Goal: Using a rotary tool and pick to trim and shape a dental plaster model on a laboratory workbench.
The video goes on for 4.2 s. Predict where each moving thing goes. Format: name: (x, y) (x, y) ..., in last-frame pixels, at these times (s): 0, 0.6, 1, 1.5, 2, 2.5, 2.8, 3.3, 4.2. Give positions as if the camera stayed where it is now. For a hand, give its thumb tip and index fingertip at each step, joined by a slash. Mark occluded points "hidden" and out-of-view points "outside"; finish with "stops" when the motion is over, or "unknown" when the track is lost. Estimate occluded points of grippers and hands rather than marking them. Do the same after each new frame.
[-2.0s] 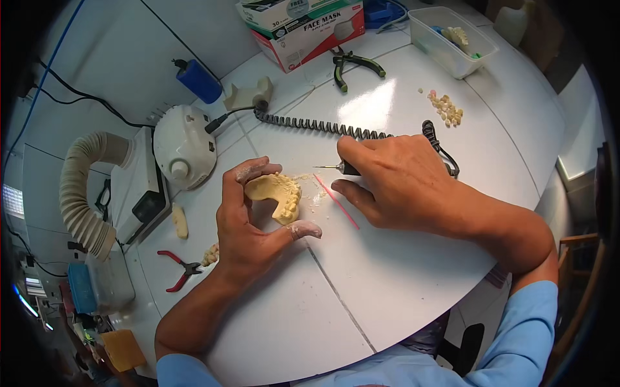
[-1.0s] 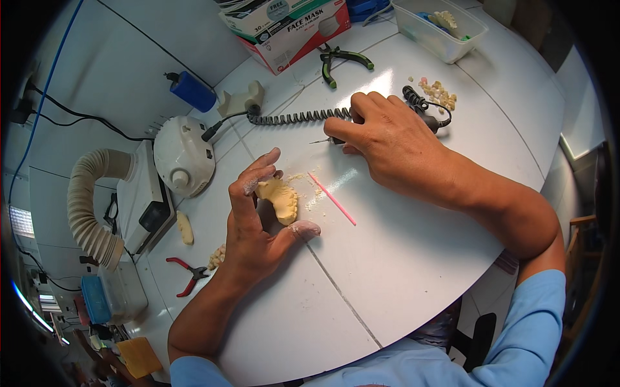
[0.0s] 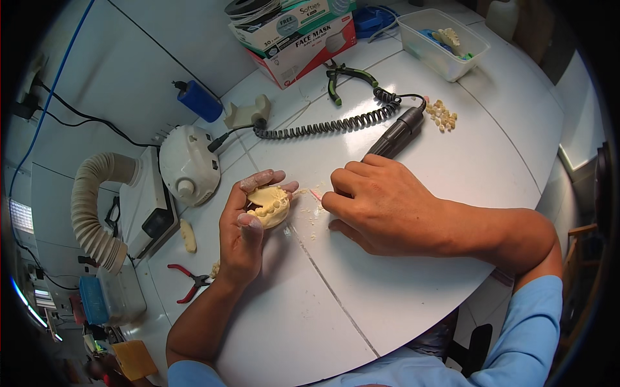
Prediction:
yellow dental plaster model: (270, 205) (277, 209) (280, 217) (282, 217) (291, 224) (289, 215) (290, 213) stops
black rotary handpiece: (393, 140) (393, 140) (371, 155) (359, 155) (355, 188) (360, 186) stops
thin pink stick: (318, 197) (341, 207) stops
left hand: (246, 221)/(269, 171) (282, 244)/(271, 184) (306, 239)/(287, 189) (311, 231)/(272, 199) (326, 250)/(284, 201) (316, 236)/(275, 193) (317, 236)/(278, 192) (315, 239)/(282, 191) (307, 235)/(284, 186)
right hand: (339, 220)/(344, 206) (374, 164)/(357, 156) (393, 151)/(373, 140) (368, 164)/(356, 147) (352, 204)/(347, 185) (355, 201)/(353, 183) (357, 200)/(350, 182) (357, 201)/(350, 182) (345, 206)/(366, 184)

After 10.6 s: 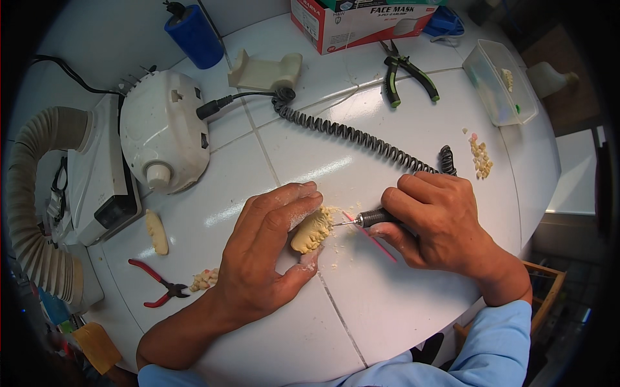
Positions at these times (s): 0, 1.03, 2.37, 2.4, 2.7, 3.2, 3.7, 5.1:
yellow dental plaster model: (312, 230) (312, 230) (312, 230) (312, 231) (312, 231) (308, 225) (303, 222) (311, 247)
left hand: (309, 249)/(316, 199) (308, 249)/(315, 199) (308, 249)/(313, 200) (308, 249)/(313, 200) (309, 248)/(313, 200) (308, 250)/(307, 188) (309, 248)/(307, 187) (343, 280)/(316, 211)

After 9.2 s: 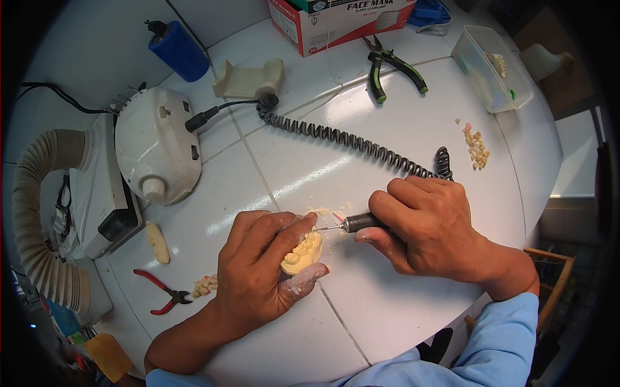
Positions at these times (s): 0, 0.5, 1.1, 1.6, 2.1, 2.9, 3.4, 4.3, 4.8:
left hand: (333, 274)/(308, 220) (333, 274)/(308, 219) (332, 273)/(308, 219) (319, 271)/(305, 212) (325, 274)/(303, 219) unknown

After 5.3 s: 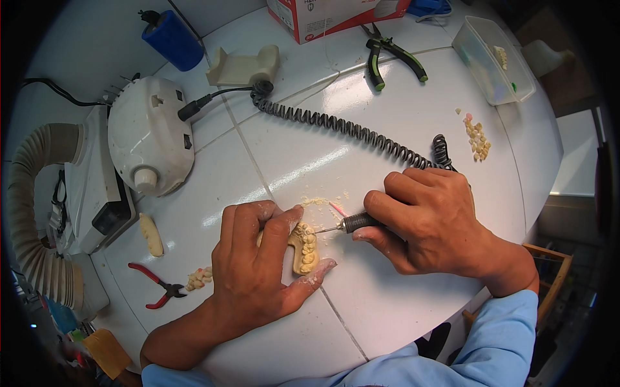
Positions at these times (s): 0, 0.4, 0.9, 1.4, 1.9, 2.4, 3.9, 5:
yellow dental plaster model: (303, 245) (304, 244) (303, 244) (303, 244) (300, 238) (302, 211) (304, 214) (313, 218)
black rotary handpiece: (376, 220) (376, 220) (375, 220) (375, 220) (377, 208) (381, 160) (383, 154) (377, 150)
left hand: (322, 266)/(296, 211) (319, 265)/(295, 211) (322, 265)/(295, 211) (322, 264)/(296, 211) (319, 259)/(294, 207) (319, 241)/(303, 185) (308, 241)/(312, 184) (322, 245)/(317, 185)
right hand: (359, 231)/(381, 213) (359, 230)/(380, 212) (358, 231)/(378, 211) (358, 232)/(378, 211) (361, 218)/(384, 203) (357, 169)/(383, 163) (359, 170)/(389, 157) (358, 168)/(382, 151)

